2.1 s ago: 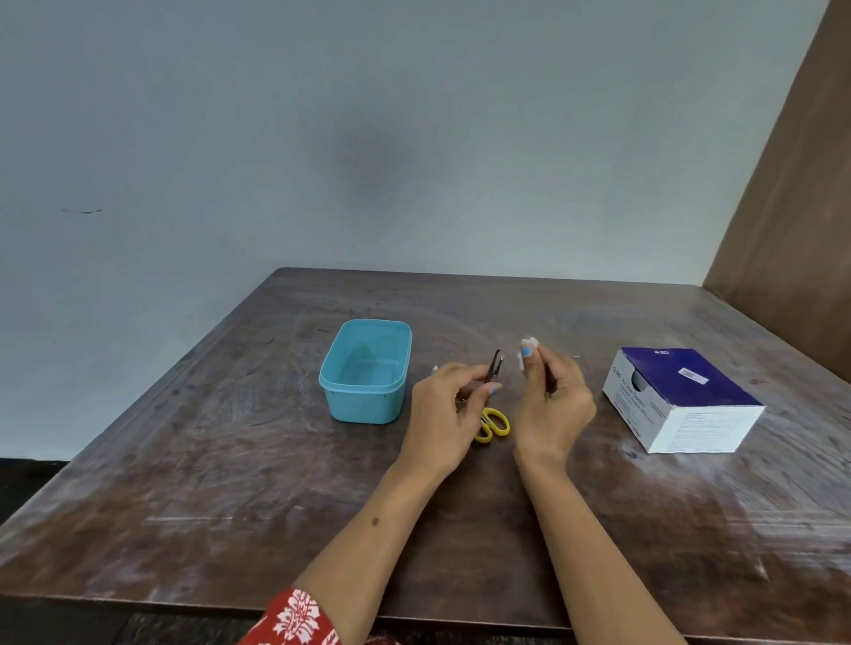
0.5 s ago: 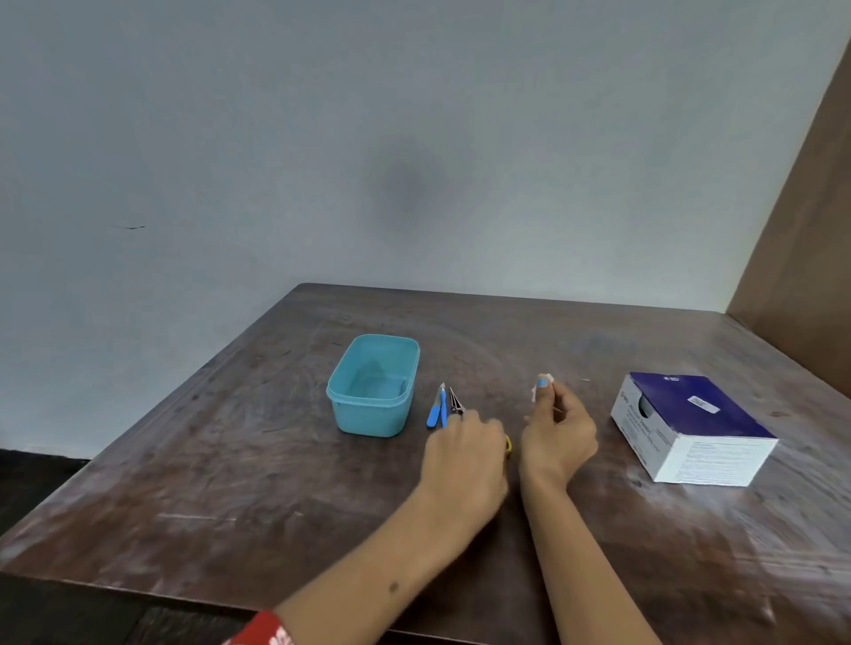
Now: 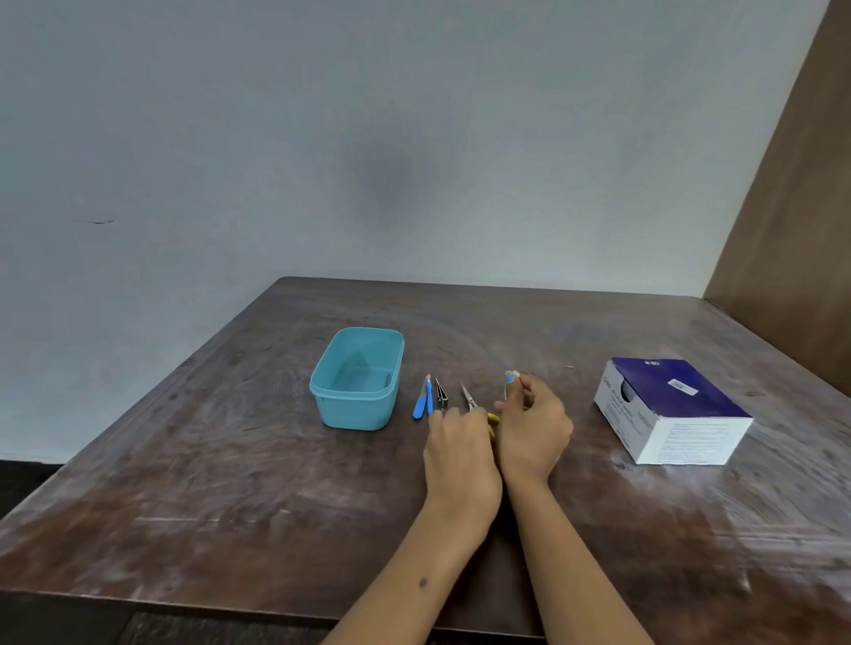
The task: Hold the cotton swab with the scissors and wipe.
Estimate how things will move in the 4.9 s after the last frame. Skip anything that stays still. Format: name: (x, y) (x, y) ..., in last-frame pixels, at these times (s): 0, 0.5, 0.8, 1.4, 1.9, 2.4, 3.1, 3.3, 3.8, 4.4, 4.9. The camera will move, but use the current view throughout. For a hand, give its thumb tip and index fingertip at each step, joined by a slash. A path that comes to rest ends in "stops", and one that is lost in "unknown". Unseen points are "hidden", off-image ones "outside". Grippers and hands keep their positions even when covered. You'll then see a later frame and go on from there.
yellow-handled scissors: (480, 411) (493, 374) (477, 365) (469, 368) (468, 371) (471, 381) (476, 386) (474, 385) (472, 385) (472, 388) (482, 399)
white cotton swab: (511, 379) (521, 367) (501, 360) (484, 363) (476, 360) (476, 357) (481, 354) (480, 354) (477, 357) (475, 358) (492, 357)
left hand: (480, 423)/(485, 416) (494, 391)/(494, 373) (470, 385)/(472, 364) (464, 386)/(464, 363) (469, 391)/(468, 370) (476, 397)/(472, 383) (477, 403)/(477, 390) (476, 401)/(475, 388) (474, 399)/(474, 387) (476, 403)/(474, 391) (484, 413)/(483, 401)
right hand: (520, 372)/(514, 375) (528, 363)/(516, 367) (499, 362)/(491, 357) (494, 361)/(488, 358) (474, 369)/(474, 359) (474, 364)/(477, 357) (481, 357)/(484, 352) (481, 357)/(480, 354) (481, 358)/(477, 358) (482, 358)/(475, 357) (496, 352)/(487, 356)

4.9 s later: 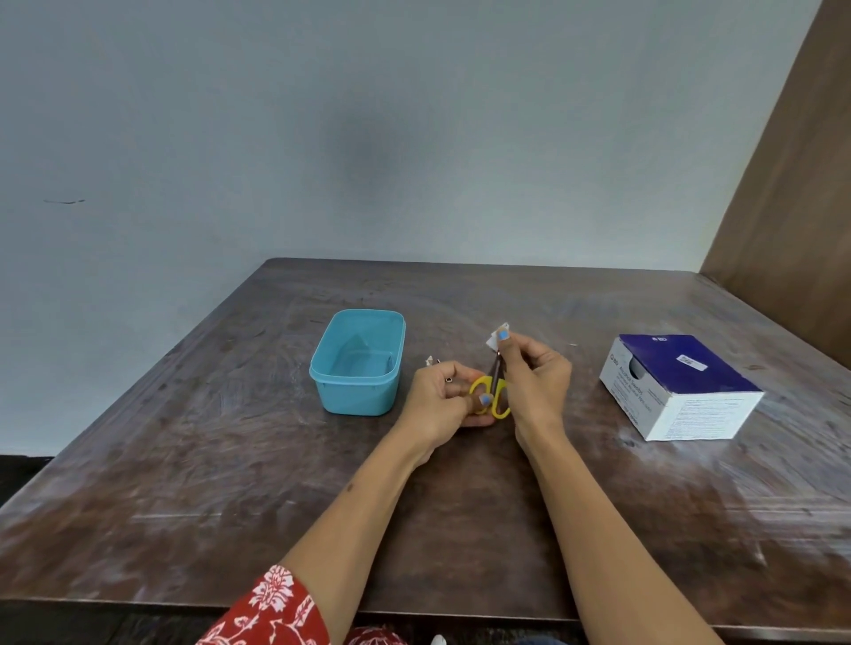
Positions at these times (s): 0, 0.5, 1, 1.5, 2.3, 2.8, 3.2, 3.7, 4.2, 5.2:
yellow-handled scissors: (493, 380) (492, 378) (471, 356) (461, 339) (464, 344) (460, 339) (461, 336) (459, 333) (459, 334) (470, 336)
white cotton swab: (499, 336) (500, 332) (475, 344) (475, 343) (475, 343) (473, 347) (473, 350) (475, 348) (481, 342) (465, 341)
left hand: (492, 395)/(492, 382) (487, 392)/(489, 379) (469, 370)/(471, 356) (458, 357)/(457, 343) (462, 362)/(433, 329) (456, 358)/(454, 334) (454, 353)/(451, 328) (453, 347)/(453, 329) (451, 346)/(452, 328) (460, 356)/(470, 336)
right hand: (503, 331)/(494, 336) (504, 328)/(499, 328) (478, 345)/(477, 339) (476, 351)/(472, 340) (482, 349)/(474, 332) (475, 350)/(467, 337) (476, 354)/(469, 341) (479, 351)/(474, 337) (480, 345)/(483, 337) (482, 354)/(469, 331)

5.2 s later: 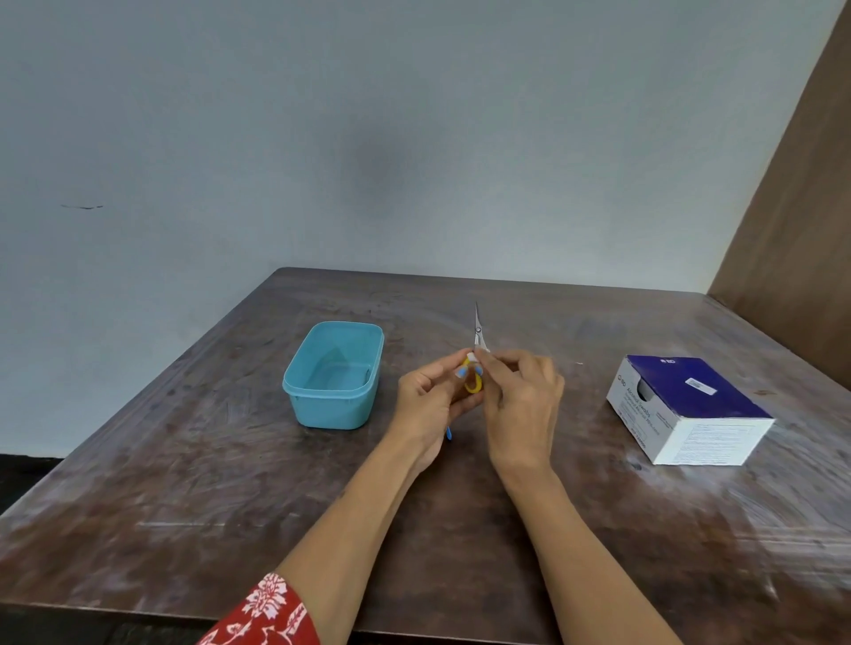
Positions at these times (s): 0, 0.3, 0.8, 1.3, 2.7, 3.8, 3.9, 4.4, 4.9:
left hand: (467, 372)/(478, 352) (467, 375)/(479, 357) (472, 377)/(480, 360) (473, 380)/(484, 363) (463, 373)/(472, 357) (459, 369)/(466, 351) (454, 367)/(463, 350) (458, 370)/(464, 353) (450, 363)/(451, 348)
right hand: (489, 371)/(476, 347) (484, 369)/(473, 356) (497, 363)/(492, 347) (485, 369)/(492, 346) (479, 373)/(475, 366) (479, 369)/(474, 365) (480, 373)/(472, 364) (478, 371)/(477, 354) (484, 372)/(481, 361)

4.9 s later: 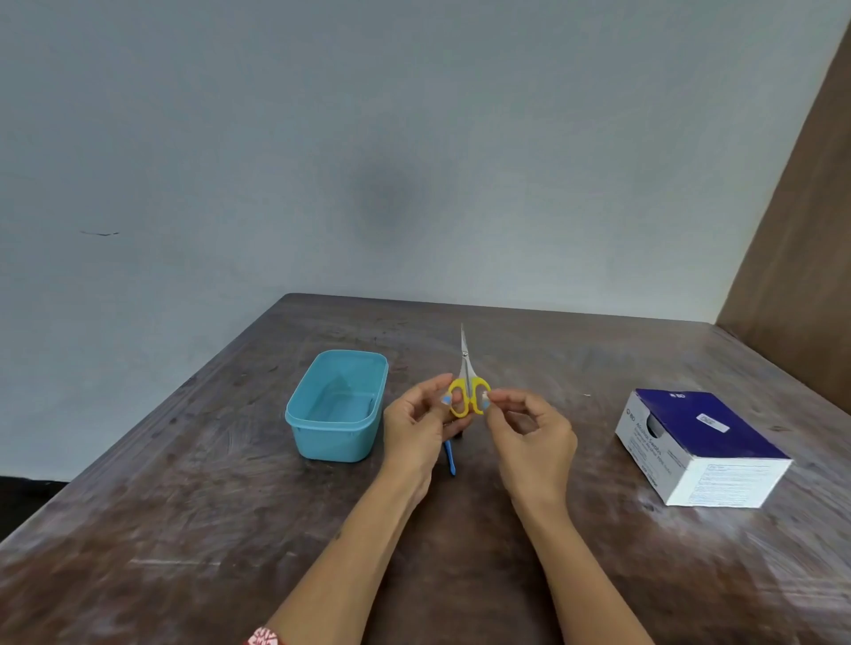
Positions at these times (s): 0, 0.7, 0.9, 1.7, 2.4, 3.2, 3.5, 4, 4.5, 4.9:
yellow-handled scissors: (467, 380) (468, 386) (465, 390) (474, 405) (482, 412) (478, 415) (482, 423) (477, 415) (485, 422) (485, 425)
white cotton swab: (484, 398) (471, 411) (467, 415) (480, 393) (488, 390) (479, 392) (483, 389) (477, 391) (488, 387) (490, 383)
left hand: (454, 395)/(456, 379) (470, 387)/(487, 403) (462, 391)/(486, 400) (465, 398)/(485, 400) (471, 402)/(491, 406) (470, 411)/(488, 412) (475, 418)/(494, 416) (471, 413)/(486, 409) (478, 420)/(496, 419) (479, 423)/(495, 421)
right hand: (489, 405)/(486, 394) (458, 431)/(462, 425) (470, 423)/(474, 419) (488, 401)/(485, 387) (494, 396)/(516, 373) (487, 399)/(504, 381) (485, 392)/(521, 374) (484, 400)/(495, 384) (496, 388)/(502, 379) (496, 387)/(498, 380)

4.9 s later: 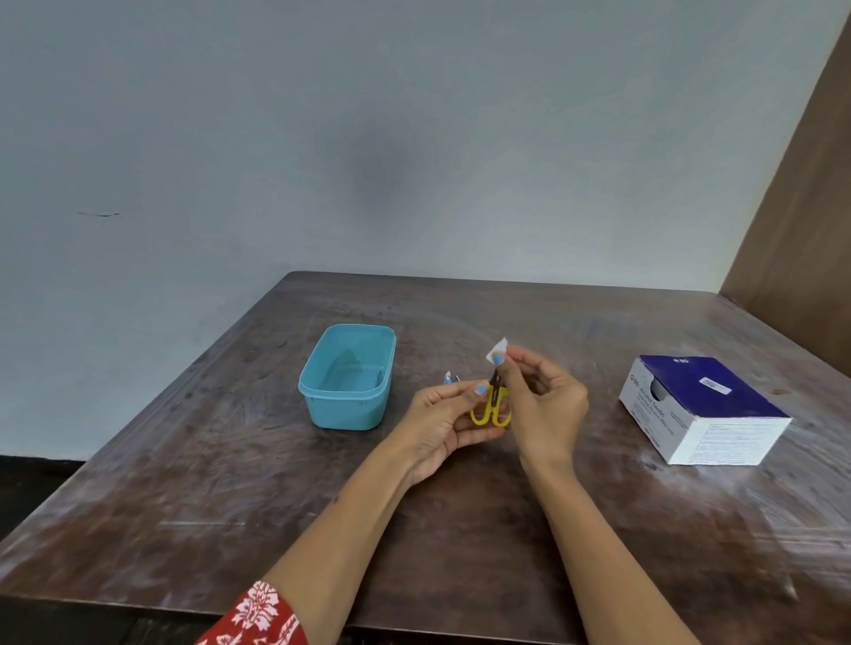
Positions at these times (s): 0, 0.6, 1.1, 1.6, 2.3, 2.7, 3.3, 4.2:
yellow-handled scissors: (493, 392) (500, 397) (490, 388) (477, 376) (471, 368) (474, 370) (470, 364) (471, 362)
white cotton swab: (497, 351) (505, 347) (495, 351) (486, 360) (483, 372) (485, 374) (483, 378) (474, 372)
left hand: (487, 391)/(503, 388) (490, 395)/(506, 392) (481, 388)/(496, 384) (469, 375)/(482, 371) (462, 370)/(474, 364) (464, 370)/(476, 366) (461, 368)/(472, 361) (461, 377)/(479, 361)
right hand: (504, 355)/(506, 348) (510, 354)/(510, 348) (500, 360)/(497, 353) (490, 373)/(484, 365) (486, 382)/(483, 368) (495, 381)/(485, 364) (490, 384)/(485, 369) (476, 388)/(473, 375)

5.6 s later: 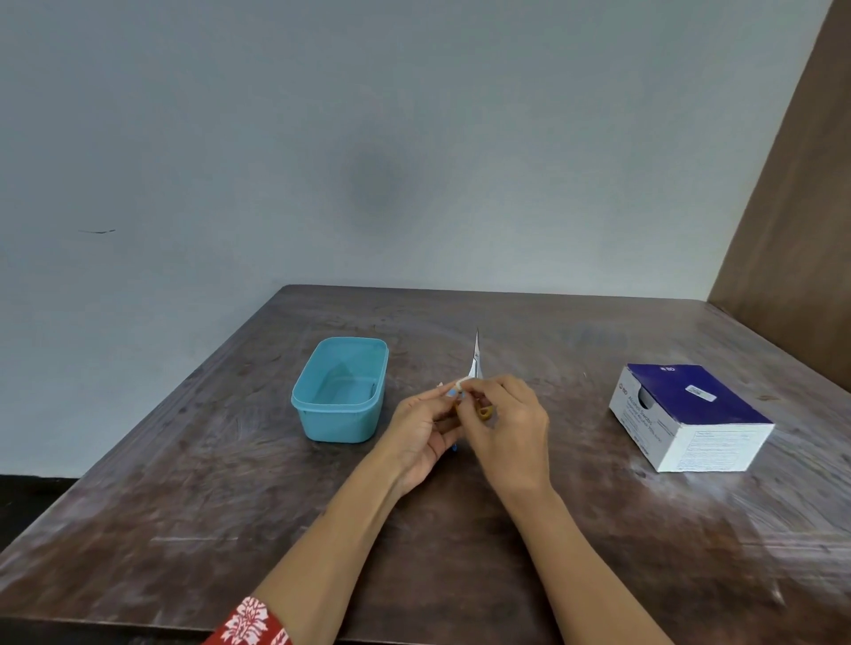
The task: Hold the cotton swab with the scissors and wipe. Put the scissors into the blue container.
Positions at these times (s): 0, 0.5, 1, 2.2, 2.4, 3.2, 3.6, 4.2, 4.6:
yellow-handled scissors: (476, 374) (471, 380) (464, 379) (462, 379) (469, 383) (467, 383) (453, 366) (384, 301) (356, 383)
white cotton swab: (460, 386) (461, 391) (462, 397) (477, 383) (477, 385) (478, 384) (471, 389) (470, 396) (467, 400)
left hand: (459, 393)/(480, 380) (454, 384)/(473, 381) (454, 386)/(471, 383) (448, 385)/(464, 382) (455, 389)/(467, 387) (454, 388)/(467, 384) (441, 374)/(456, 368) (361, 309)/(378, 306) (334, 371)/(331, 362)
right hand: (464, 397)/(462, 386) (453, 420)/(450, 410) (472, 401)/(468, 401) (483, 389)/(480, 381) (487, 390)/(479, 376) (486, 390)/(481, 376) (474, 396)/(473, 387) (474, 402)/(474, 398) (473, 404)/(472, 401)

